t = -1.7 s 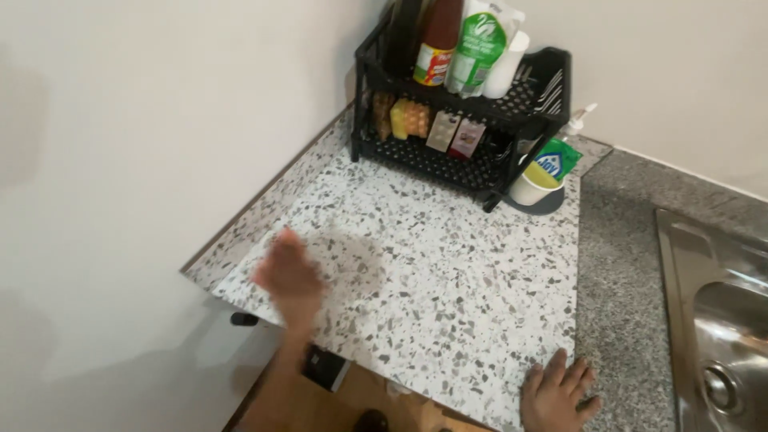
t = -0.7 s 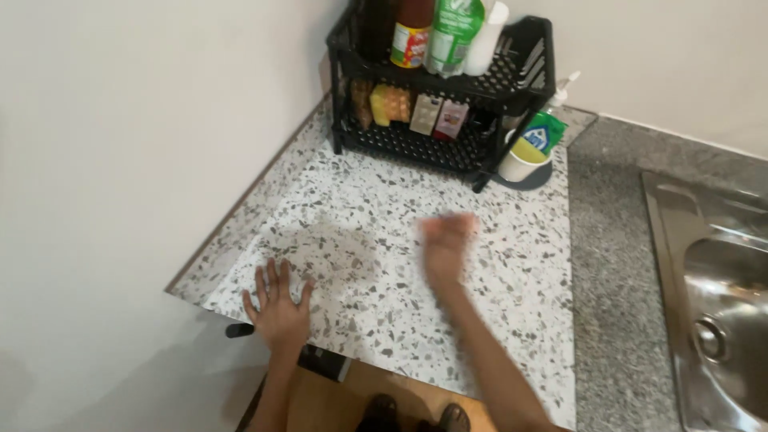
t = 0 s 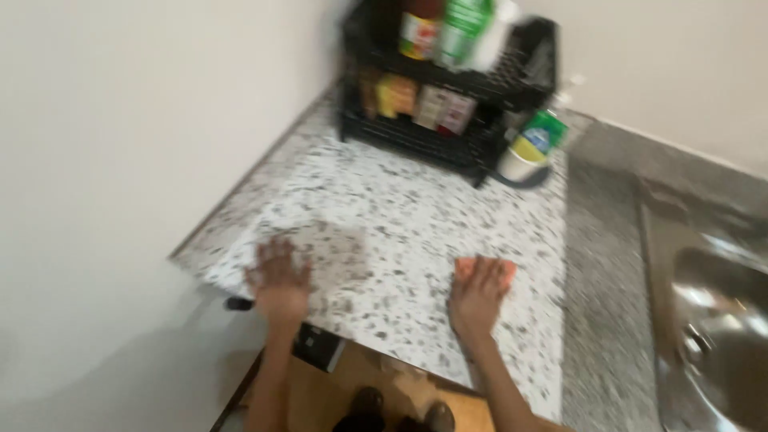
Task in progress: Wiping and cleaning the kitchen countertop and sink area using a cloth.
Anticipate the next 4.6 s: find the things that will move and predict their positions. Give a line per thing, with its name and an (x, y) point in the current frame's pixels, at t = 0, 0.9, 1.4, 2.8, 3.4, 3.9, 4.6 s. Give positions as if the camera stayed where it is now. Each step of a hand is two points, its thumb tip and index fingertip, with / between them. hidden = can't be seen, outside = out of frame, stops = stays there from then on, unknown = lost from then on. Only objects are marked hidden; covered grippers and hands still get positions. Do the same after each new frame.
orange cleaning cloth: (485, 274) (270, 269) (306, 175) (326, 285) (442, 329) (474, 253) (545, 211)
left hand: (308, 260)/(285, 241) (260, 286)/(264, 258) (288, 184)/(311, 164) (364, 292)/(341, 275) (346, 276)/(319, 249) (351, 272)/(321, 244) (356, 275)/(328, 247)
right hand: (456, 274)/(475, 258) (493, 350)/(505, 322) (488, 347)/(501, 319) (495, 346)/(507, 320) (432, 334)/(416, 322) (460, 258)/(469, 236) (537, 216)/(532, 204)

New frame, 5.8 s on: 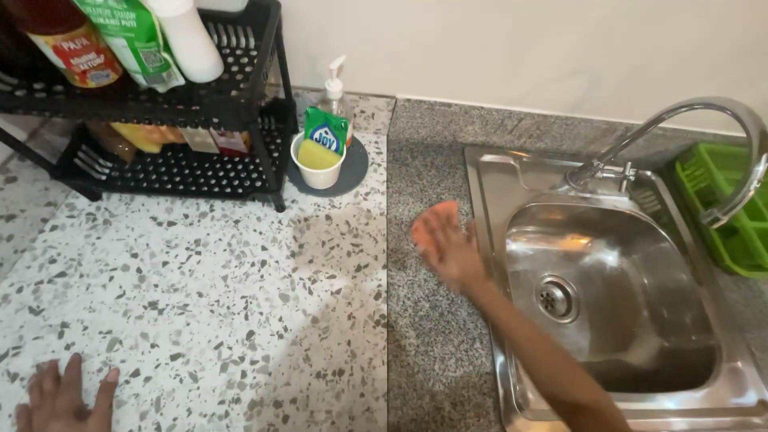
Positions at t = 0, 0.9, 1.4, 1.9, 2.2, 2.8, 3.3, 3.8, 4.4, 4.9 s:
orange cleaning cloth: (434, 224) (461, 291) (442, 390) (523, 364) (606, 389) (748, 404) (681, 407) outside (732, 378) (515, 394)
left hand: (115, 367)/(72, 356) (113, 343)/(57, 343) unknown
right hand: (420, 243)/(423, 212) (449, 289)/(437, 298) (439, 421)/(430, 390) (490, 371)/(512, 349) (574, 398)/(595, 375) (748, 410)/(729, 390) (676, 428)/(666, 402) (758, 385)/(750, 372) (711, 390)/(720, 371) outside/(511, 401)

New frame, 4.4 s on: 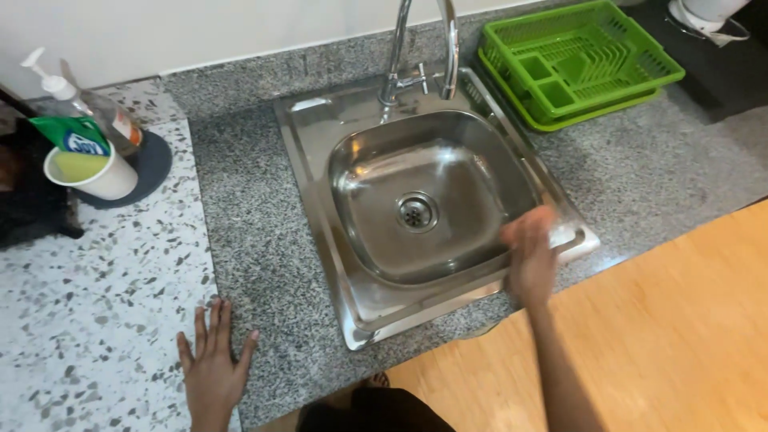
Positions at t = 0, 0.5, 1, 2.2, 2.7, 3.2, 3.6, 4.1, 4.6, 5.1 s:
orange cleaning cloth: (528, 227) (322, 324) (233, 261) (288, 123) (320, 114) (258, 185) (236, 251) (230, 284) (250, 365) (229, 322)
left hand: (256, 335)/(226, 300) (259, 336)/(227, 302) (248, 336)/(217, 305) (281, 322)/(235, 292) (275, 243)/(240, 218) (259, 246)/(225, 220) (213, 287)/(197, 265) (142, 424)/(101, 403) outside/(94, 417) outside/(87, 422)
right hand: (515, 244)/(519, 225) (329, 362)/(314, 333) (240, 289)/(226, 265) (292, 132)/(283, 118) (321, 130)/(309, 114) (266, 215)/(249, 185) (249, 281)/(228, 255) (219, 304)/(223, 278) (269, 342)/(264, 343) (217, 330)/(209, 316)

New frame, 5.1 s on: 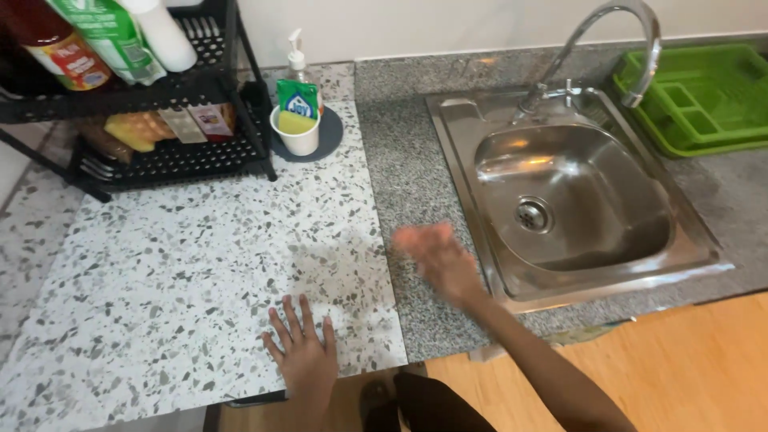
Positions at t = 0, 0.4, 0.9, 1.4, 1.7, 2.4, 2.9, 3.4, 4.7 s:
orange cleaning cloth: (424, 241) (393, 285) (405, 238) (416, 208) (420, 234) (366, 257) (438, 253) (392, 200) (419, 263)
left hand: (330, 323)/(302, 295) (332, 320)/(302, 292) (336, 317)/(306, 289) (335, 318)/(306, 294) (334, 324)/(307, 301) (332, 326)/(306, 302) (435, 257)/(416, 233) (407, 221)/(417, 210) (372, 321)/(378, 317)
right hand: (419, 243)/(403, 236) (387, 305)/(370, 283) (402, 251)/(387, 230) (404, 234)/(407, 199) (425, 252)/(400, 225) (380, 276)/(357, 262) (434, 219)/(420, 216) (476, 227)/(468, 219) (498, 303)/(493, 297)

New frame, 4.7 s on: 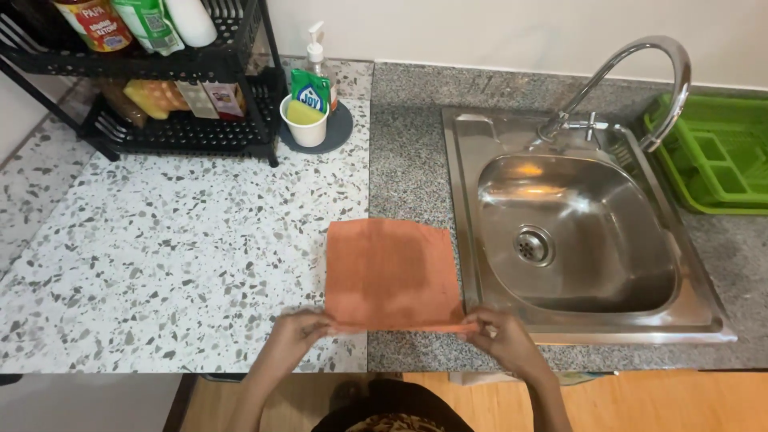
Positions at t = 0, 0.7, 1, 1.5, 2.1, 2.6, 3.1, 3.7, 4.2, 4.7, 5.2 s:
orange cleaning cloth: (391, 275) (388, 246) (392, 248) (393, 256) (398, 273) (409, 302) (422, 293) (403, 299) (410, 269) (406, 289) (365, 229)
left hand: (332, 324)/(339, 321) (335, 221)/(342, 218) (340, 224)/(340, 221) (332, 223)/(332, 222) (403, 249)/(406, 244) (414, 285)/(404, 244) (388, 280)/(393, 279) (377, 279)/(393, 279) (381, 251)/(376, 258) (384, 299)/(382, 293) (390, 220)/(380, 196)
right hand: (464, 332)/(461, 325) (442, 229)/(442, 221) (447, 237)/(446, 226) (469, 223)/(467, 216) (399, 276)/(402, 255) (430, 279)/(427, 265) (442, 271)/(438, 252) (407, 333)/(416, 297) (442, 280)/(438, 261) (457, 317)/(454, 309) (482, 276)/(489, 268)

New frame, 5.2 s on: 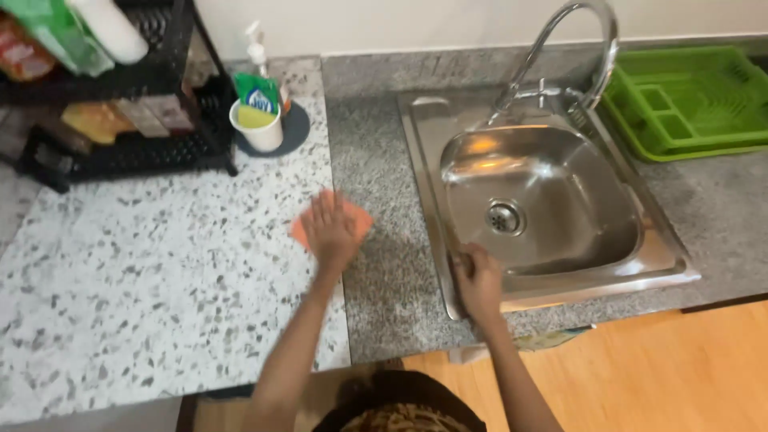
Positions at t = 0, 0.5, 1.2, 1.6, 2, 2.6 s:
orange cleaning cloth: (331, 223) (386, 273) (465, 258) (591, 282) (506, 284) (618, 271)
left hand: (355, 211)/(341, 188) (312, 268)/(290, 246) (304, 274)/(278, 252) (306, 267)/(280, 246) (303, 266)/(279, 246) (513, 263)/(482, 240)
right hand: (451, 254)/(457, 245) (371, 290)/(363, 264) (438, 273)/(446, 245) (564, 276)/(568, 260) (482, 297)/(491, 270) (600, 286)/(615, 261)

